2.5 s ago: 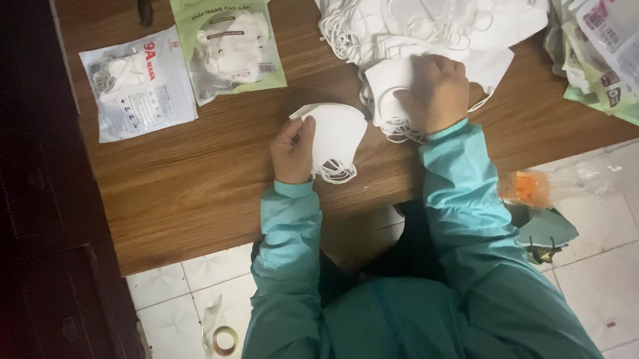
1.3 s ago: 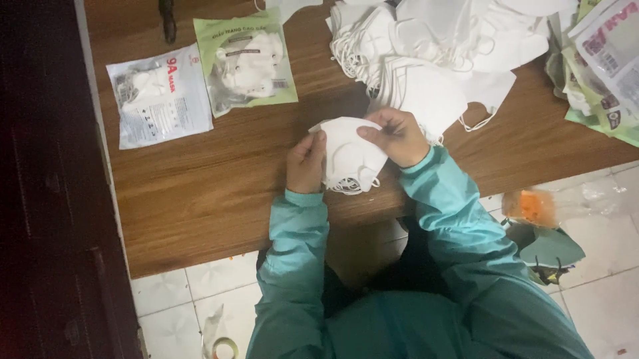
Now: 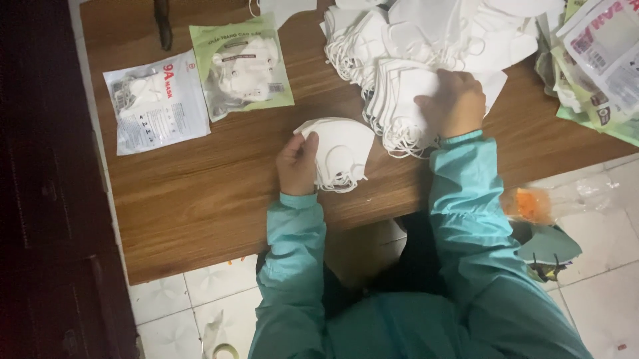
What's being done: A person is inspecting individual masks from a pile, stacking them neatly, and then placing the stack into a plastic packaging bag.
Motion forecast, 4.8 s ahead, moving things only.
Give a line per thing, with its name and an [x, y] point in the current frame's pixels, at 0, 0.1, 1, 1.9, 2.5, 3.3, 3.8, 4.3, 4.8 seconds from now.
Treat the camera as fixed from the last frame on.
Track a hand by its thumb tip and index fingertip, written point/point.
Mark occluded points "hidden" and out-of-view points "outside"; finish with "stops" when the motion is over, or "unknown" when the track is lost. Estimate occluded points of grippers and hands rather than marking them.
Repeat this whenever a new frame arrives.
stack of white masks: [340, 151] [339, 149] [345, 158] [334, 148] [351, 160] [336, 147] [349, 156] [326, 156] [337, 159]
white folded mask: [424, 100] [422, 99] [350, 156] hidden hidden hidden hidden hidden hidden
white folded mask: hidden hidden hidden [417, 109] [356, 157] hidden hidden hidden hidden
white folded mask: hidden hidden hidden hidden hidden [414, 101] [357, 150] hidden hidden
left hand: [314, 135]/[316, 129] [315, 132]/[319, 137] [328, 139]/[330, 141] [311, 134]/[306, 157] [338, 140]/[338, 139] [310, 135]/[311, 129] [333, 136]/[333, 137] [300, 136]/[287, 125] [286, 131]/[312, 124]
right hand: [420, 99]/[438, 73] [420, 99]/[436, 74] [351, 137]/[354, 128] [430, 91]/[436, 89] [355, 142]/[359, 132] [428, 85]/[436, 84] [361, 129]/[371, 121] [338, 155]/[328, 136] [341, 147]/[345, 139]

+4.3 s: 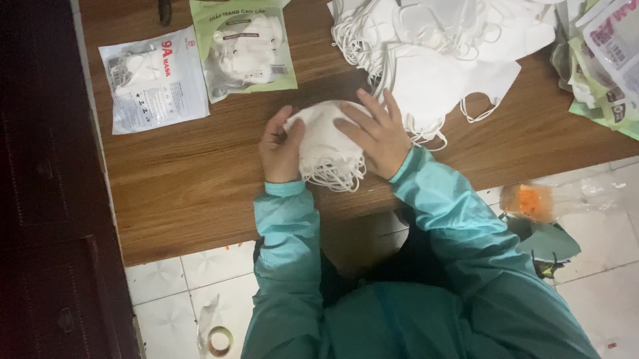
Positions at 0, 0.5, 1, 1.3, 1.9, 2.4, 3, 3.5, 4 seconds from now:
stack of white masks: [329, 143] [339, 146] [344, 139] [357, 147] [339, 135] stops
left hand: [302, 121]/[289, 109] [289, 115]/[315, 109] [296, 109]/[319, 103] [288, 117]/[325, 114] [334, 124]/[314, 109] [310, 110]/[320, 117] [309, 109]/[325, 121] [308, 110]/[324, 120] [310, 107]/[320, 115]
right hand: [341, 142]/[332, 121] [344, 134]/[349, 127] [350, 118]/[352, 120] [358, 142]/[355, 123] [345, 129]/[351, 110] [375, 117]/[352, 111] [368, 123]/[353, 109] [362, 128]/[354, 104] [362, 123]/[354, 115]

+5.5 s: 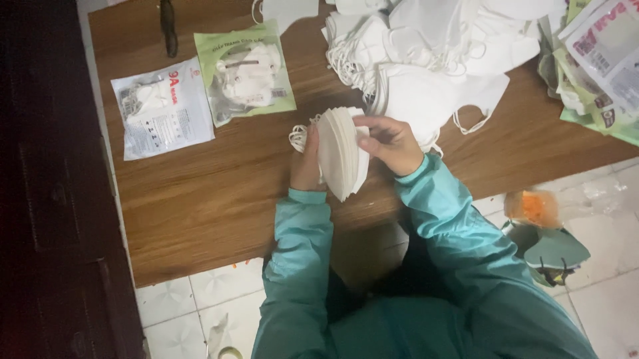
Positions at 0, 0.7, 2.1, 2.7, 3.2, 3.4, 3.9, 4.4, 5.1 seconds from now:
stack of white masks: [339, 151] [342, 150] [343, 153] [346, 153] [345, 152] [345, 152] [346, 152] [347, 150] [344, 128]
left hand: [318, 123]/[330, 137] [317, 122]/[327, 133] [318, 132]/[328, 135] [323, 128]/[333, 137] [322, 127]/[328, 133] [321, 126]/[328, 131] [321, 123]/[326, 132] [324, 125]/[327, 130] [301, 135]/[283, 122]
right hand: [357, 138]/[352, 119] [361, 130]/[354, 113] [359, 136]/[351, 121] [360, 137]/[355, 113] [358, 140]/[352, 119] [358, 138]/[350, 122] [358, 140]/[356, 108] [356, 145]/[355, 108] [364, 137]/[374, 111]

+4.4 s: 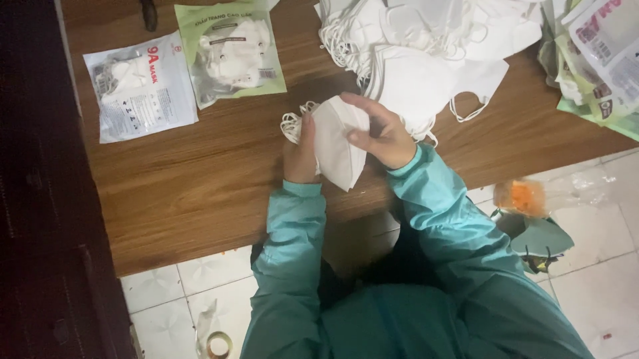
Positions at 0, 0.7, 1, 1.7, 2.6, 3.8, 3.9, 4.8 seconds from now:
stack of white masks: [337, 140] [335, 117] [330, 131] [174, 137] [128, 183] [411, 64] [418, 66] [417, 69]
white 9A MASK packaging bag: [606, 42] [606, 42] [606, 42] outside [405, 126] [302, 143] [306, 148] [289, 145]
left hand: [314, 113]/[317, 118] [290, 122]/[272, 109] [279, 135]/[260, 118] [210, 142]/[206, 121] [176, 174]/[166, 150] [351, 142]/[316, 112] [362, 152]/[327, 118] [312, 137]/[310, 126]
right hand: [347, 135]/[347, 95] [355, 126]/[367, 100] [339, 140]/[341, 106] [576, 59]/[602, 33] [392, 93]/[387, 92] [406, 66]/[424, 38] [412, 69]/[426, 39] [410, 112]/[411, 73]

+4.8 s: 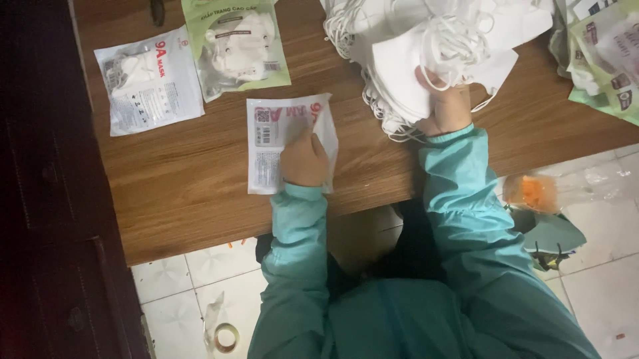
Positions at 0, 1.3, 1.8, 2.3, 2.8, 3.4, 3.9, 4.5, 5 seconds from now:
stack of white masks: [421, 65] [326, 145] [326, 158] hidden hidden hidden hidden hidden hidden
white 9A MASK packaging bag: [291, 144] [312, 148] [331, 164] [121, 76] [159, 85] stops
small stack of white masks: hidden hidden hidden [407, 77] [408, 78] [359, 129] [342, 131] [339, 131] [333, 134]
white folded mask: hidden hidden hidden hidden hidden [414, 76] [410, 73] [411, 78] [364, 139]
left hand: [314, 135]/[313, 124] [357, 143]/[347, 122] [312, 168]/[279, 143] [135, 110]/[126, 86] [263, 117]/[248, 76] [335, 127]/[329, 107] [317, 119]/[321, 113] [315, 118]/[320, 110] [321, 120]/[324, 113]
right hand: [414, 109]/[414, 70] [331, 144]/[323, 133] [337, 125]/[330, 123] [408, 69]/[408, 72] [407, 82]/[424, 46] [360, 127]/[368, 113] [406, 72]/[419, 39] [414, 77]/[423, 59] [361, 126]/[362, 117]

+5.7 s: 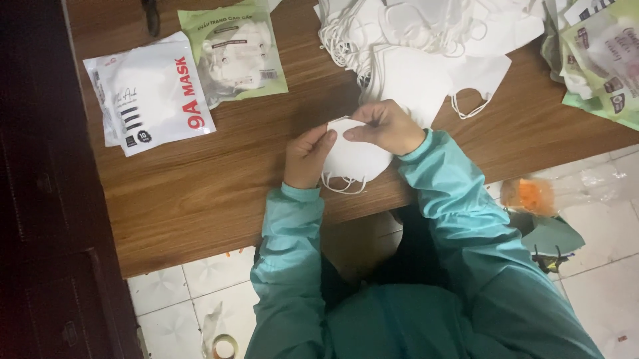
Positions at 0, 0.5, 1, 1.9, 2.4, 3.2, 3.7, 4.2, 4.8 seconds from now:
small stack of white masks: [353, 153] [343, 141] [332, 136] [349, 146] [343, 139] [330, 135] [351, 144] [340, 136] [347, 144]
white folded mask: [414, 83] [409, 80] [409, 92] [352, 144] hidden hidden hidden hidden hidden
white folded mask: hidden hidden hidden [415, 82] [404, 80] [390, 115] [355, 142] [346, 132] [350, 143]
left hand: [335, 133]/[335, 125] [318, 127]/[318, 120] [309, 124]/[309, 116] [334, 130]/[332, 119] [317, 127]/[318, 118] [308, 122]/[308, 115] [320, 123]/[327, 118] [311, 123]/[312, 117] [328, 128]/[324, 119]
right hand: [345, 134]/[346, 131] [403, 81]/[426, 44] [409, 74]/[425, 69] [346, 127]/[351, 122] [404, 84]/[423, 52] [390, 98]/[396, 82] [353, 117]/[353, 111] [357, 106]/[355, 101] [354, 117]/[353, 116]

